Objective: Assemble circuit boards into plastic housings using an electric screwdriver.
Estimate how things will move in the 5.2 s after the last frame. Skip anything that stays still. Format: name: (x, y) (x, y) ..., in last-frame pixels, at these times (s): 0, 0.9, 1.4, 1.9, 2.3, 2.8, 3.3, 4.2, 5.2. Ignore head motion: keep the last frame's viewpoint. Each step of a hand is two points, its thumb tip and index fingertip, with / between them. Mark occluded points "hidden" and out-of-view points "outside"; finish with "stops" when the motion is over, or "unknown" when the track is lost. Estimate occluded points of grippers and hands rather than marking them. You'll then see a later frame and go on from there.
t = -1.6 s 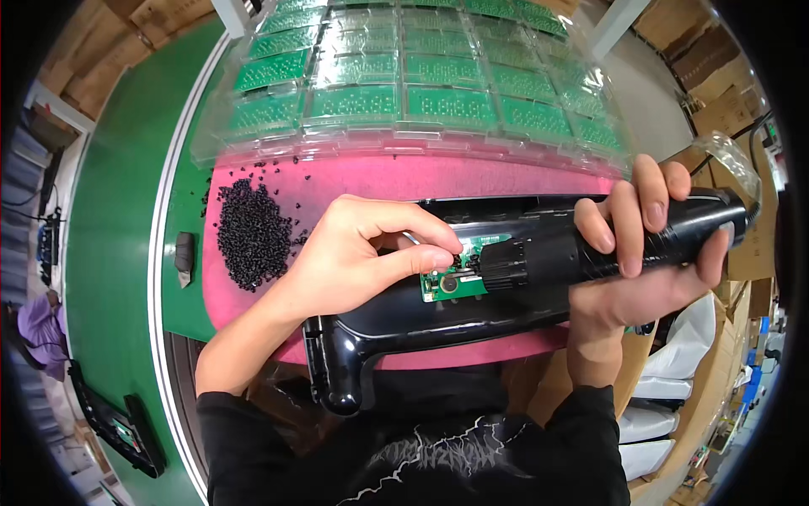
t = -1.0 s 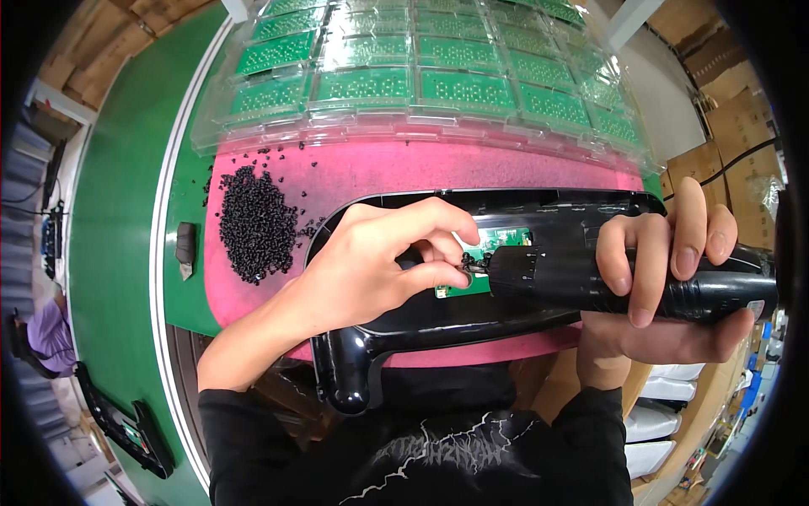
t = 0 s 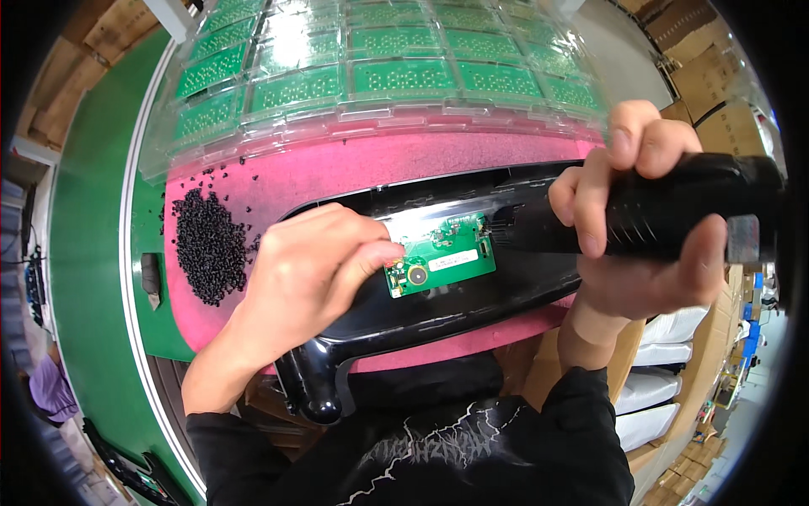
black electric screwdriver: (632, 213) (604, 174) (602, 276) (582, 266) (560, 217) (548, 182) (585, 249) (580, 256) (555, 274)
left hand: (391, 248)/(380, 241) (385, 280)/(391, 265) (403, 275)/(405, 258) (396, 271)/(395, 252) (384, 249)/(368, 248) (375, 236)/(362, 228) (394, 271)/(382, 257) (370, 239)/(367, 232) (386, 256)/(379, 234)
right hand: (729, 237)/(642, 136) (619, 186)/(541, 133) (731, 398)/(714, 269) (706, 417)/(686, 234) (615, 286)/(504, 151) (449, 299)/(409, 163) (728, 348)/(669, 217) (691, 370)/(607, 234) outside/(439, 291)

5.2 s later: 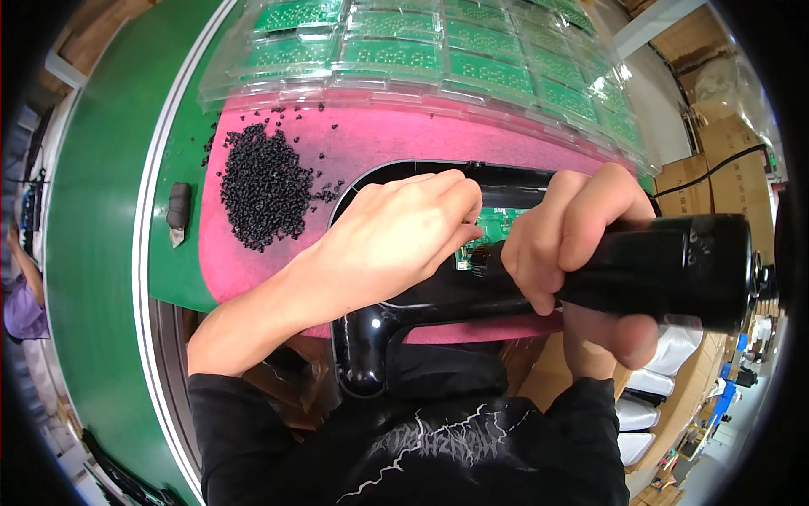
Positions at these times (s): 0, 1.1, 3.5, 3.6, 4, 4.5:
black electric screwdriver: (619, 266) (659, 301) (619, 166) stops
black plastic housing: (493, 278) (493, 278) (99, 131) (104, 129) (87, 213) (54, 259)
green circuit board: (496, 238) (496, 238) hidden (90, 137) (86, 231) (55, 268)
black plastic housing: hidden hidden (611, 394) (621, 409) (630, 397) (668, 389)
left hand: (464, 231)/(462, 210) (473, 288)/(485, 243) (65, 290)/(64, 270) (95, 276)/(97, 254) (89, 278)/(93, 247) (122, 210)/(96, 177)
right hand: (640, 408)/(585, 246) (713, 411)/(722, 300) (653, 396)/(650, 408) (655, 405)/(649, 416) (674, 357)/(669, 358) (687, 381)/(691, 383)

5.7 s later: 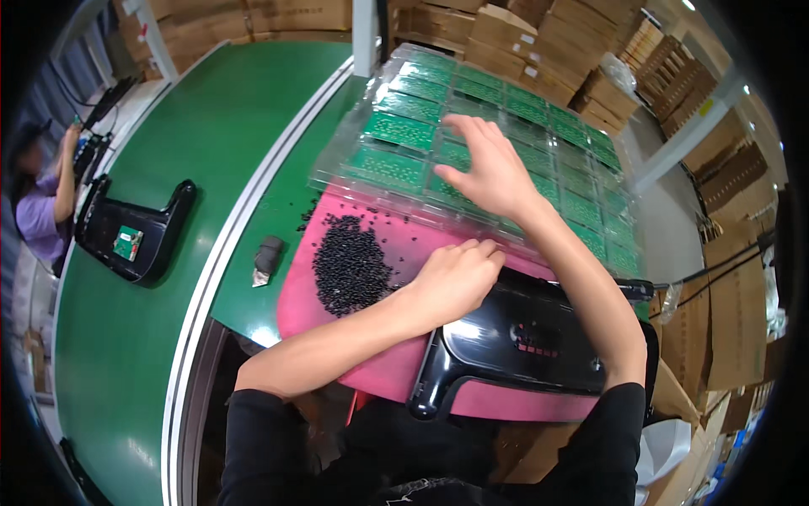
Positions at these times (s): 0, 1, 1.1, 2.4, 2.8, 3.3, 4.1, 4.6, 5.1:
black electric screwdriver: (628, 290) (628, 290) (628, 290) (628, 290) (628, 290) (628, 290) (618, 272) (627, 266) (616, 324)
black plastic housing: (531, 344) (508, 342) stops
green circuit board: hidden (587, 291) (588, 304) (517, 334) (517, 335) (519, 331) (512, 324) stops
left hand: (490, 276)/(490, 263) (511, 339)/(540, 261) (519, 348)/(549, 270) (470, 348)/(496, 303) (470, 350)/(497, 302) (478, 349)/(498, 300) (385, 248)/(404, 235) (401, 238)/(401, 231) (496, 334)/(500, 320)
right hand: (449, 165)/(452, 122) (575, 327)/(623, 235) (578, 337)/(630, 251) (539, 363)/(558, 322) (540, 367)/(557, 321) (541, 367)/(561, 317) (670, 263)/(686, 251) (655, 255)/(644, 225) (681, 328)/(657, 297)

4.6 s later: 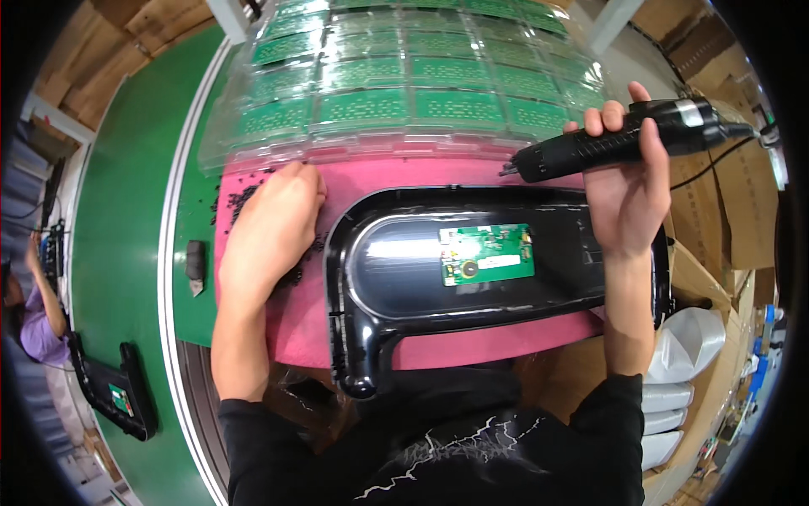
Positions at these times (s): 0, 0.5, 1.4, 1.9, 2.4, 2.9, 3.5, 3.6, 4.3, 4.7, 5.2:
black electric screwdriver: (613, 140) (621, 233) (640, 210) (629, 184) (622, 209) (598, 201) (588, 195) (581, 189) (563, 159) (569, 187) (578, 239)
left hand: (316, 197)/(313, 189) (467, 272)/(465, 254) (452, 260)/(447, 244) (450, 278)/(444, 263) (459, 275)/(451, 258) (459, 269)/(455, 236) (428, 205)/(427, 200) (431, 204)/(424, 205) (435, 225)/(428, 218) (439, 238)/(433, 229) (458, 265)/(448, 248)
right hand: (650, 123)/(621, 83) (717, 240)/(676, 194) (659, 206)/(625, 163) (596, 172)/(583, 153) (677, 191)/(626, 158) (694, 159)/(630, 125) (628, 171)/(572, 140) (599, 168)/(556, 138) (495, 164)/(491, 136) (583, 178)/(541, 144) (677, 296)/(623, 195)

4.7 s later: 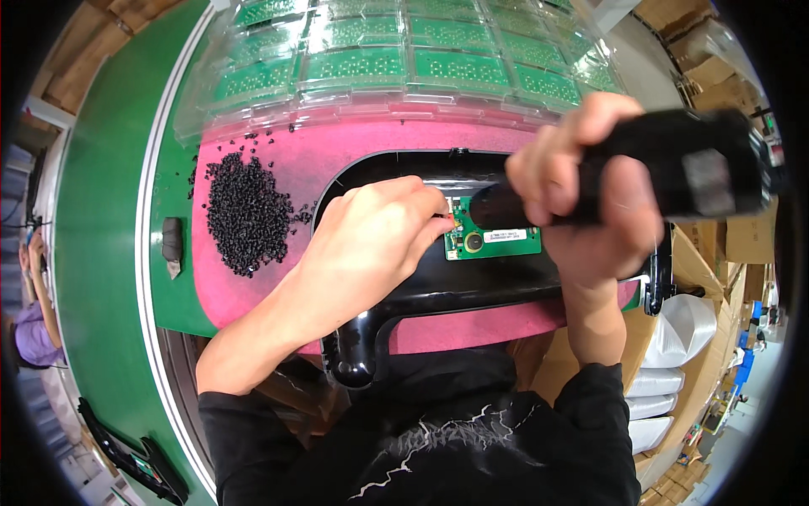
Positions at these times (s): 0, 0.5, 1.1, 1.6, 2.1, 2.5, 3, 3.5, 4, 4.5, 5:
black electric screwdriver: (613, 177) (629, 251) (619, 240) (614, 238) (604, 232) (635, 255) (668, 229) (662, 225) (626, 145) (609, 139) (590, 133)
black plastic housing: (490, 240) (490, 240) (490, 240) (490, 240) (490, 240) (490, 240) (490, 240) (490, 240) (512, 272) (618, 262) (30, 230)
green circuit board: (492, 229) (492, 229) (492, 229) (492, 229) (492, 229) (492, 229) (492, 229) (492, 229) (504, 268) (559, 328) (31, 263)
black plastic housing: hidden hidden hidden hidden hidden hidden hidden hidden hidden (684, 312) (619, 274)
left hand: (440, 223)/(433, 212) (462, 254)/(452, 235) (448, 207)/(425, 213) (446, 217)/(439, 203) (446, 234)/(437, 217) (456, 250)/(463, 229) (405, 245)/(465, 200) (378, 181)/(396, 135) (411, 221)/(397, 210) (263, 233)/(257, 199) (61, 274)/(64, 252)
right hand: (644, 174)/(585, 122) (726, 318)/(685, 200) (629, 280)/(573, 188) (602, 282)/(562, 189) (556, 310)/(532, 202) (727, 341)/(696, 220) (706, 248)/(661, 186) (671, 250)/(627, 185) (683, 169)/(667, 156) (743, 255)/(753, 260) (644, 256)/(640, 263)

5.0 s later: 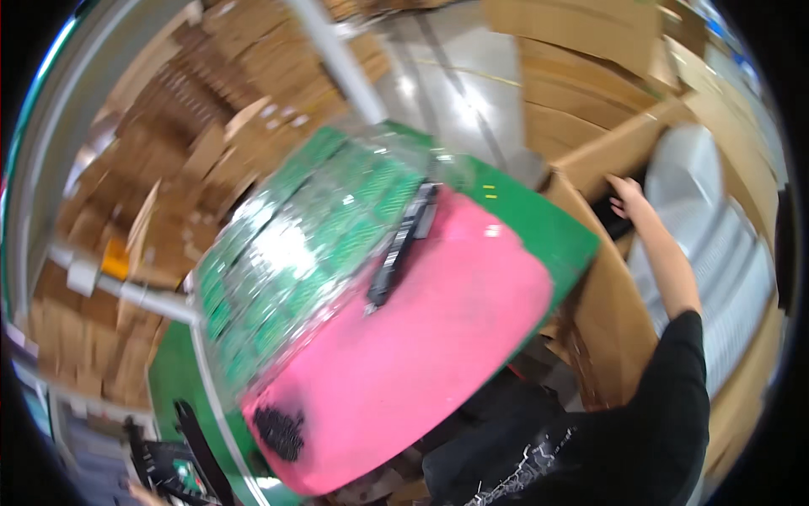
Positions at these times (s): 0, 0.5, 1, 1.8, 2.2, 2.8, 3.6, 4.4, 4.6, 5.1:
black plastic housing: (183, 466) outside stops
green circuit board: (188, 476) outside stops
black plastic housing: (616, 209) (637, 171) (655, 54) (421, 323) (381, 349) (398, 354) stops
green circuit board: hidden hidden hidden hidden hidden hidden (222, 313) (392, 401) (380, 386) (370, 363)
left hand: (207, 497)/(204, 486) (200, 492)/(196, 491) (162, 483)/(123, 482) unknown
right hand: (611, 175)/(618, 180) (648, 147)/(643, 152) (672, 127)/(671, 114) (485, 328)/(486, 310) (317, 452)/(306, 452) (218, 326)/(195, 316) (231, 332)/(200, 272) (432, 363)/(425, 360) (429, 383)/(406, 350) (419, 352)/(381, 326)

